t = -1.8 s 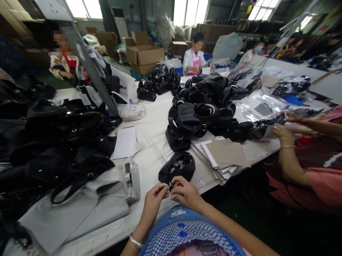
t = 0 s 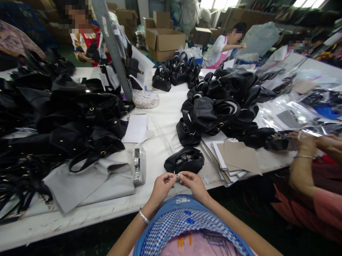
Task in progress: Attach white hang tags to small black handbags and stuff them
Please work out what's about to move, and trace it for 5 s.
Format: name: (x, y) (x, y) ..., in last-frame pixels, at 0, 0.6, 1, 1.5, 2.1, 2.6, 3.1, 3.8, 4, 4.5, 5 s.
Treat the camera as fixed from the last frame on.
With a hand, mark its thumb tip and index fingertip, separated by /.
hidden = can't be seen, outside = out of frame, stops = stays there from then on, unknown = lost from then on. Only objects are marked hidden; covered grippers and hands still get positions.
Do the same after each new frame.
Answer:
small black handbag: (184, 161) (184, 161) (184, 161) (184, 161) (184, 161) (184, 161) (184, 161) (185, 162) (184, 164) (181, 169) (185, 170)
white hang tag: (177, 177) (177, 177) (176, 177) (176, 178) (176, 177) (176, 175) (177, 177) (195, 166) (192, 164) hidden hidden
left hand: (177, 177)/(178, 178) (177, 176)/(177, 177) (175, 176)/(176, 174) (174, 176)/(173, 176) (176, 177)/(175, 181) (171, 176)/(170, 177) (168, 174)/(169, 174) (188, 166)/(187, 161) (188, 170)/(186, 167) (186, 162)/(187, 166) (191, 170)/(195, 169)
right hand: (180, 176)/(178, 175) (178, 175)/(177, 175) (178, 175)/(174, 174) (179, 179)/(176, 174) (179, 176)/(176, 177) (178, 179)/(177, 173) (180, 182)/(180, 183) (202, 167)/(196, 166) (197, 164)/(192, 164) (190, 170)/(187, 170) (198, 170)/(192, 172)

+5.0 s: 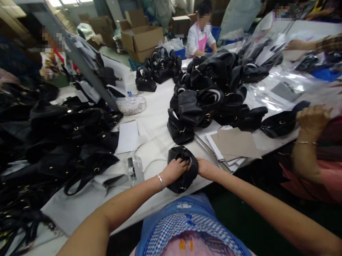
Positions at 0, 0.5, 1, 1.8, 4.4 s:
small black handbag: (182, 169) (182, 169) (179, 173) (177, 173) (174, 175)
left hand: (185, 170)/(189, 167) (183, 172)/(183, 171) (179, 175)/(180, 173) (167, 179)/(168, 166) (162, 163)/(156, 158)
right hand: (192, 169)/(187, 172) (187, 173)/(184, 179) (179, 173)/(175, 176) (188, 180)/(185, 169) (175, 162)/(173, 153)

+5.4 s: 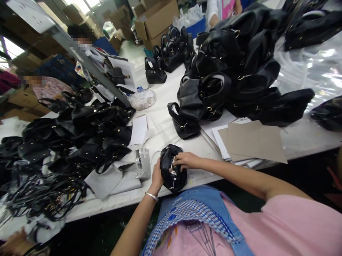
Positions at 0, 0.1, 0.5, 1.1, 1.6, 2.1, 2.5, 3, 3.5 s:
right hand: (178, 170)/(172, 165) (178, 170)/(172, 165) (174, 171)/(169, 167) (175, 170)/(170, 165) (176, 166)/(174, 167) (173, 168)/(172, 169) (171, 170)/(173, 169) (169, 170)/(169, 171) unknown

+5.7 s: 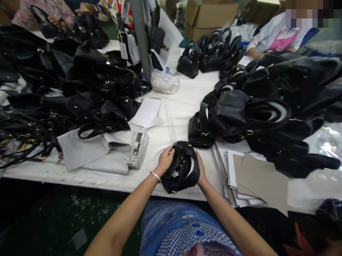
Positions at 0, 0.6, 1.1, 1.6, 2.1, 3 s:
small black handbag: (180, 168) (178, 172) (180, 176) (184, 180) (179, 189) (316, 210)
left hand: (174, 150)/(175, 145) (165, 155)/(167, 149) (167, 165)/(170, 161) (204, 190)/(207, 184) (182, 145)/(184, 151) outside/(305, 148)
right hand: (192, 156)/(195, 150) (193, 171)/(185, 164) (196, 172)/(193, 165) (202, 195)/(204, 179) (214, 212)/(207, 198) (250, 206)/(223, 191)

